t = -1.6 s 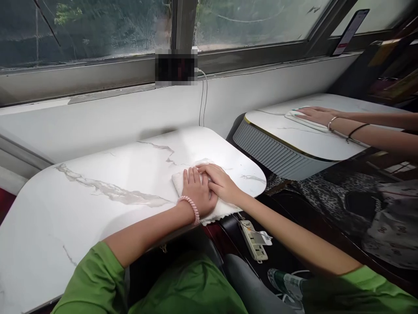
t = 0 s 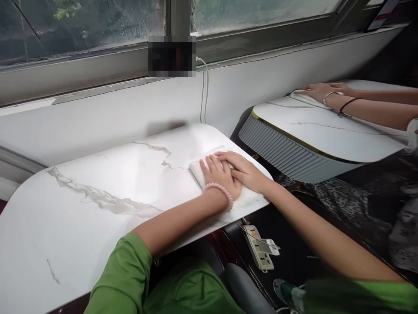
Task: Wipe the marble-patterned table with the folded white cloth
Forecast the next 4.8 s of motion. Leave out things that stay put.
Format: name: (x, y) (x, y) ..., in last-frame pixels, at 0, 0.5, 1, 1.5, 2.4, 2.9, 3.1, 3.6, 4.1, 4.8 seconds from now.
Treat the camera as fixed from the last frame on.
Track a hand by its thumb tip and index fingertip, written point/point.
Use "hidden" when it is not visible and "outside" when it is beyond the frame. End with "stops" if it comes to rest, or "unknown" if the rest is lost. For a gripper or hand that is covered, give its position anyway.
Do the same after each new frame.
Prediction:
folded white cloth: (225, 183) (235, 175) (203, 139) (196, 134) (235, 195) (195, 162) (179, 147) (173, 143) (186, 193) (167, 180)
left hand: (236, 178)/(221, 159) (250, 176)/(235, 157) (210, 134)/(204, 124) (202, 128)/(198, 122) (248, 194)/(239, 172) (203, 156)/(199, 145) (184, 142)/(182, 132) (178, 136)/(175, 129) (194, 190)/(187, 171) (162, 170)/(165, 162)
right hand: (228, 170)/(214, 162) (243, 167)/(228, 160) (206, 129)/(198, 127) (200, 126)/(192, 123) (243, 183)/(231, 174) (200, 150)/(193, 147) (183, 138)/(177, 135) (177, 133)/(171, 131) (191, 183)/(180, 173) (164, 167)/(157, 162)

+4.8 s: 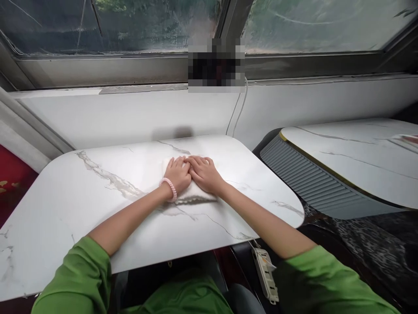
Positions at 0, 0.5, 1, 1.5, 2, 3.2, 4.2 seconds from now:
folded white cloth: (189, 181) (177, 150) (180, 168) (189, 223) (160, 172) (164, 189) (134, 172)
left hand: (187, 171)/(189, 164) (175, 141)/(177, 140) (181, 161)/(180, 154) (194, 220)/(192, 197) (160, 163)/(163, 155) (163, 178)/(166, 167) (134, 163)/(140, 154)
right hand: (190, 168)/(182, 163) (179, 138)/(174, 138) (182, 158)/(175, 152) (193, 213)/(184, 195) (162, 160)/(155, 156) (167, 175)/(161, 166) (135, 160)/(131, 155)

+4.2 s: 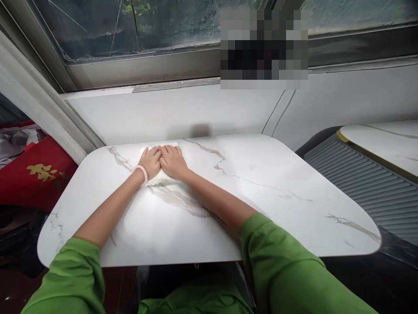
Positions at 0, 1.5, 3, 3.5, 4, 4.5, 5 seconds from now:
folded white cloth: (160, 167) (158, 245) (139, 168) (110, 230) (107, 198) (110, 164) (108, 167)
left hand: (160, 159)/(166, 151) (154, 234)/(166, 211) (138, 162)/(143, 153) (106, 222)/(115, 201) (103, 187)/(112, 177) (106, 156)/(114, 153) (106, 158)/(113, 155)
right hand: (163, 156)/(158, 150) (160, 235)/(152, 208) (142, 159)/(137, 155) (104, 226)/(101, 206) (105, 192)/(101, 177) (107, 159)/(105, 149) (106, 162)/(104, 152)

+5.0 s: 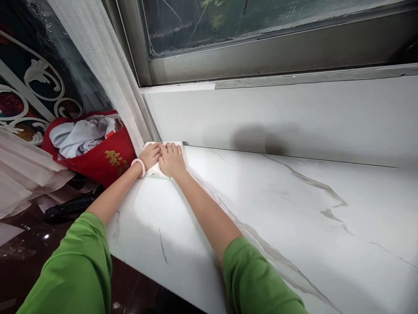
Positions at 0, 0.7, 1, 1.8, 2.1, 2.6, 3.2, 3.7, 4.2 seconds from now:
folded white cloth: (162, 161) (132, 220) (131, 227) (161, 161) (164, 155) (166, 165) (165, 250) (182, 206) (200, 156)
left hand: (161, 152)/(168, 150) (131, 209)/(140, 198) (126, 217)/(137, 205) (160, 153)/(167, 150) (163, 147)/(171, 145) (166, 155)/(173, 153) (164, 236)/(178, 217) (180, 196)/(190, 185) (201, 149)/(206, 146)
right hand: (162, 157)/(161, 145) (131, 219)/(130, 197) (126, 226)/(127, 204) (163, 155)/(160, 147) (167, 148)/(164, 142) (169, 157)/(166, 148) (165, 248)/(162, 219) (185, 200)/(176, 184) (206, 150)/(198, 144)

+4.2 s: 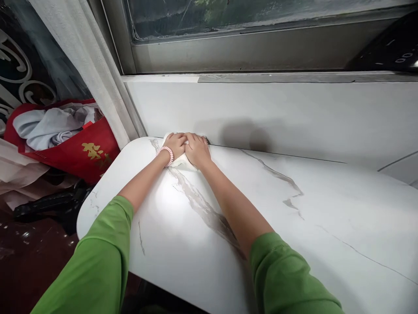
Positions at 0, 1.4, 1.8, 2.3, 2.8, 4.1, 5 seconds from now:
folded white cloth: (183, 151) (243, 282) (235, 202) (231, 157) (241, 179) (299, 184) (312, 194)
left hand: (184, 145)/(189, 142) (256, 289)/(267, 254) (239, 190)/(244, 176) (238, 148)/(244, 143) (249, 170)/(249, 159) (319, 177)/(318, 163) (330, 183)/(322, 167)
right hand: (188, 145)/(182, 139) (264, 284)/(240, 249) (244, 185)/(231, 179) (244, 145)/(235, 143) (257, 167)/(243, 163) (317, 171)/(301, 164) (331, 178)/(315, 173)

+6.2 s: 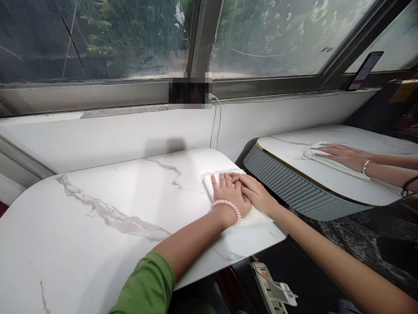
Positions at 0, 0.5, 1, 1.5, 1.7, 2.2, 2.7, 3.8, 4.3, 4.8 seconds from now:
folded white cloth: (235, 199) (214, 168) (207, 157) (220, 170) (235, 186) (243, 218) (205, 189) (191, 188) (213, 235) (182, 195)
left hand: (245, 193)/(236, 179) (220, 162)/(216, 154) (211, 149)/(210, 145) (226, 165)/(221, 156) (243, 182)/(236, 171) (254, 216)/(246, 199) (211, 181)/(210, 171) (199, 182)/(196, 170) (224, 232)/(218, 210) (188, 186)/(186, 175)
right hand: (238, 186)/(231, 185) (218, 159)/(212, 158) (211, 148)/(206, 147) (224, 162)/(217, 160) (240, 178)/(232, 174) (252, 211)/(238, 202) (210, 178)/(202, 175) (198, 178)/(189, 174) (223, 228)/(207, 215) (186, 184)/(178, 180)

